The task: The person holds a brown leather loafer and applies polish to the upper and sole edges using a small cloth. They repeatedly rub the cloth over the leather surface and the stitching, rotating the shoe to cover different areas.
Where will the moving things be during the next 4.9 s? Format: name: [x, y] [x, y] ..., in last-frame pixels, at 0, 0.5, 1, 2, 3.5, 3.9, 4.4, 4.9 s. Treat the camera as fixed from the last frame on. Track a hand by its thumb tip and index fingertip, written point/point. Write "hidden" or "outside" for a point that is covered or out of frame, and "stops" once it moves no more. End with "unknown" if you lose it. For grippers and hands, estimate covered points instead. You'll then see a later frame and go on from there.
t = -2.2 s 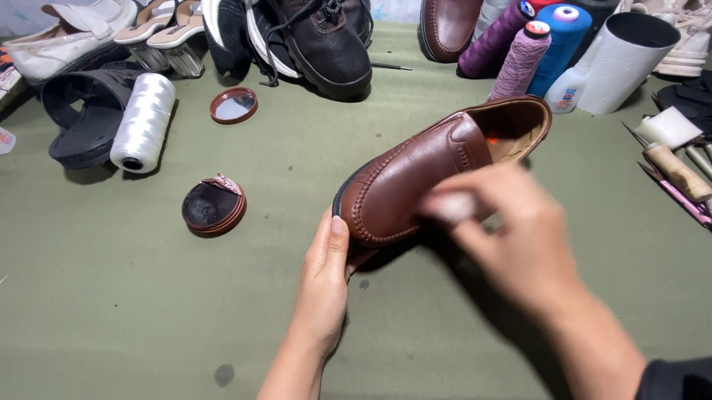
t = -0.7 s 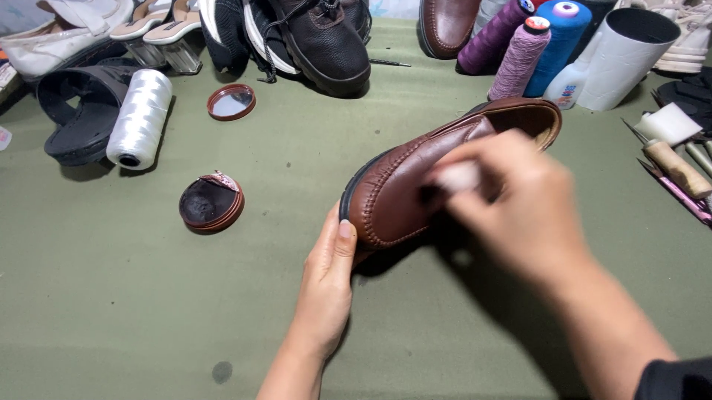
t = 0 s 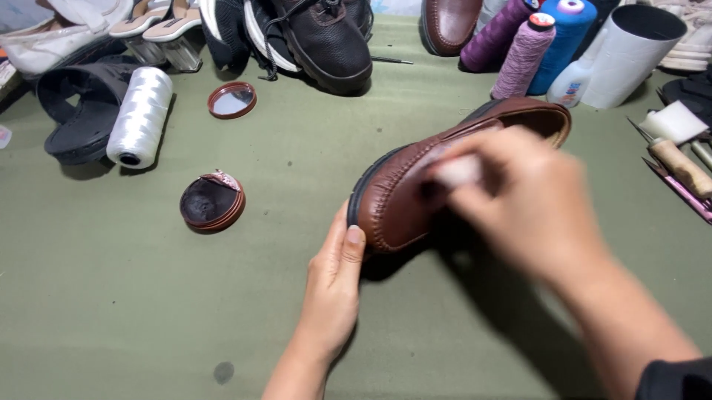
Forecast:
brown leather loafer: [439, 158] [462, 157] [462, 178] [462, 169] [425, 122] [419, 123] [414, 129] [418, 116]
small polish-stained white cloth pad: [452, 174] [417, 211] [517, 180] [538, 194] [468, 161] [436, 159] [459, 119] [384, 140]
left hand: [357, 228]/[363, 193] [364, 236]/[370, 194] [391, 249]/[381, 201] [371, 232]/[371, 194] [373, 202]/[353, 155] [382, 211]/[355, 156] stops
right hand: [446, 181]/[440, 161] [410, 224]/[393, 202] [509, 182]/[510, 162] [525, 199]/[543, 179] [457, 166]/[465, 144] [414, 164]/[420, 142] [438, 116]/[448, 103] [386, 138]/[377, 129]

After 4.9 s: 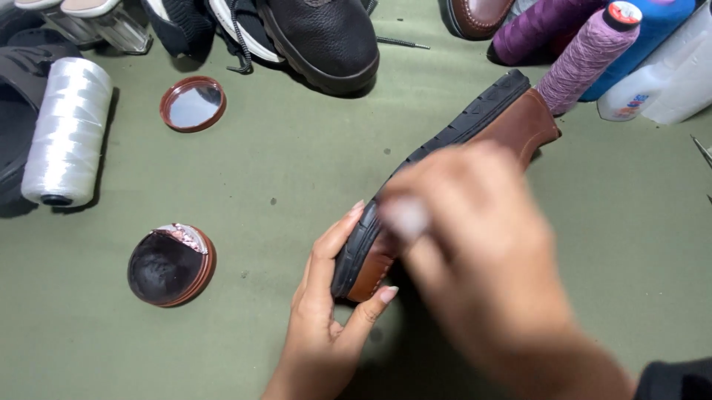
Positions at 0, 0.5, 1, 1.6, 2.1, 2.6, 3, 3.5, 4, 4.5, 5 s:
brown leather loafer: [445, 161] [444, 185] [441, 181] [457, 175] [455, 184] [467, 188] [456, 171] [431, 164] [414, 168] [412, 161] [417, 165]
small polish-stained white cloth pad: [403, 218] [510, 112] [493, 103] [349, 286] [358, 315] [352, 345] [388, 343] [476, 313] [522, 268] [507, 169] [445, 272]
left hand: [387, 288]/[358, 215] [385, 289]/[360, 217] [384, 286]/[359, 216] [371, 291]/[355, 214] [329, 313]/[339, 233] [386, 225]/[367, 193] [363, 167]/[358, 212] [346, 126]/[352, 192] [338, 199]/[367, 201] [322, 194]/[373, 188] [327, 199]/[373, 195]
right hand: [405, 216]/[392, 201] [494, 122]/[501, 103] [478, 110]/[484, 101] [351, 263]/[335, 245] [360, 290]/[342, 284] [355, 314]/[336, 302] [386, 344]/[368, 328] [448, 317]/[451, 297] [498, 275]/[506, 244] [486, 168]/[501, 141] [413, 265]/[432, 247]

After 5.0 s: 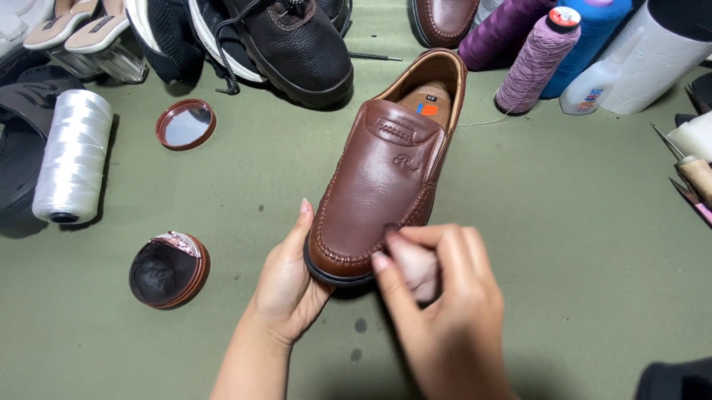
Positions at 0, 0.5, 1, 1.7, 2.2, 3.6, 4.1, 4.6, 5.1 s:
brown leather loafer: [389, 169] [394, 170] [392, 174] [391, 175] [405, 179] [413, 182] [402, 178] stops
small polish-stained white cloth pad: [412, 263] [416, 246] [447, 199] [384, 290] [343, 325] [381, 312] [469, 187] [438, 159] [421, 217]
left hand: [308, 205]/[352, 200] [313, 207]/[357, 203] [315, 211]/[358, 208] [316, 210]/[358, 206] [322, 211]/[367, 218] [329, 216]/[371, 216] [328, 212]/[369, 208] [329, 211]/[378, 208] [335, 215]/[377, 206]
right hand: [382, 259]/[400, 241] [385, 249]/[412, 214] [425, 209]/[440, 181] [363, 302]/[374, 272] [325, 329]/[331, 300] [400, 352]/[384, 343] [480, 217]/[475, 138] [425, 167]/[424, 131] [423, 233]/[407, 195]

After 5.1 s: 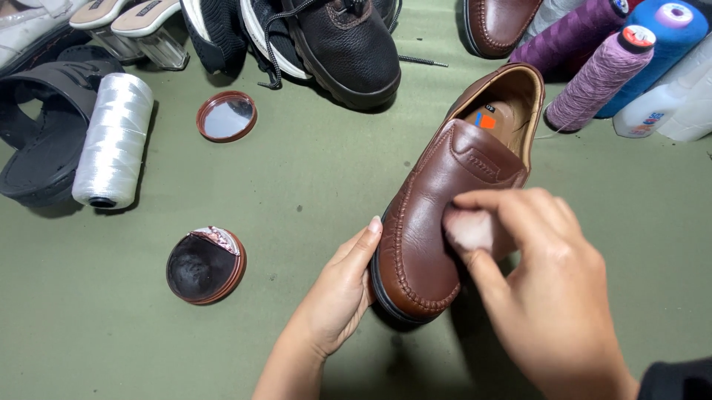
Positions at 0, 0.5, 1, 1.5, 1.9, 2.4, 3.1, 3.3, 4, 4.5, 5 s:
small polish-stained white cloth pad: [474, 231] [451, 305] [359, 390] [531, 163] [452, 206] [424, 285] [405, 356] [359, 397] [413, 261] [404, 206] [444, 142]
right hand: [473, 247]/[460, 207] [443, 308]/[434, 275] [378, 381]/[335, 372] [509, 182]/[537, 126] [446, 215]/[441, 193] [422, 293]/[410, 269] [405, 358]/[386, 342] outside [402, 266]/[391, 233] [395, 206]/[407, 203] [428, 144]/[450, 134]

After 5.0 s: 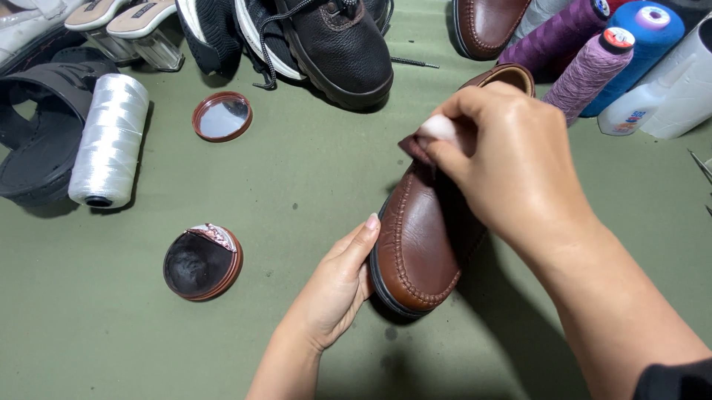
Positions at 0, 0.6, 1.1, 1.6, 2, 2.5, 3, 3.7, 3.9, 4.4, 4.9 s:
brown leather loafer: [443, 194] [447, 189] [448, 190] [443, 187] [437, 182] [433, 182] [429, 178] [434, 180] [425, 187] [441, 185] [436, 183]
small polish-stained white cloth pad: [432, 137] [489, 148] [521, 177] [552, 165] [484, 223] [489, 228] [440, 192] [444, 196] [438, 129] [405, 263] [480, 256]
left hand: [377, 217]/[414, 211] [375, 217]/[416, 214] [375, 215]/[416, 215] [368, 213]/[410, 215] [360, 212]/[401, 213] [357, 211]/[399, 210] [363, 212]/[404, 208] [361, 210]/[407, 210] [363, 209]/[409, 213] [368, 214]/[406, 216] [368, 213]/[409, 214]
right hand: [416, 139]/[437, 129] [498, 137]/[507, 135] [536, 172]/[540, 169] [540, 162]/[578, 147] [479, 219]/[479, 204] [467, 251]/[492, 192] [450, 206]/[434, 175] [456, 225]/[443, 155] [448, 157]/[441, 99] [416, 267]/[386, 250] [488, 268]/[469, 229]

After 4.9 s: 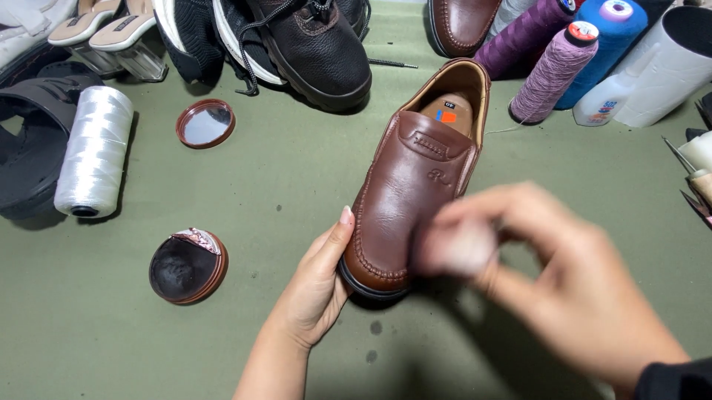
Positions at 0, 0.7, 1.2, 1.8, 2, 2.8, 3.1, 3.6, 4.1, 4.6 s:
brown leather loafer: [415, 180] [416, 178] [404, 174] [398, 168] [398, 167] [400, 171] [403, 171] [407, 173] stops
small polish-stained white cloth pad: [454, 248] [407, 291] [517, 159] [425, 234] [374, 290] [449, 215] [416, 262] [426, 253] [429, 259] [428, 263]
left hand: [350, 212]/[392, 212] [355, 215]/[389, 206] [349, 216]/[365, 189] [340, 215]/[364, 190] [338, 216]/[356, 199] [344, 219]/[363, 190] stops
right hand: [461, 259]/[444, 222] [407, 306]/[400, 268] [505, 164]/[527, 138] [414, 242]/[425, 213] [377, 301]/[370, 263] [432, 226]/[443, 191] [387, 264]/[410, 233] [407, 258]/[426, 222] [406, 265]/[432, 232] [405, 268]/[432, 239]

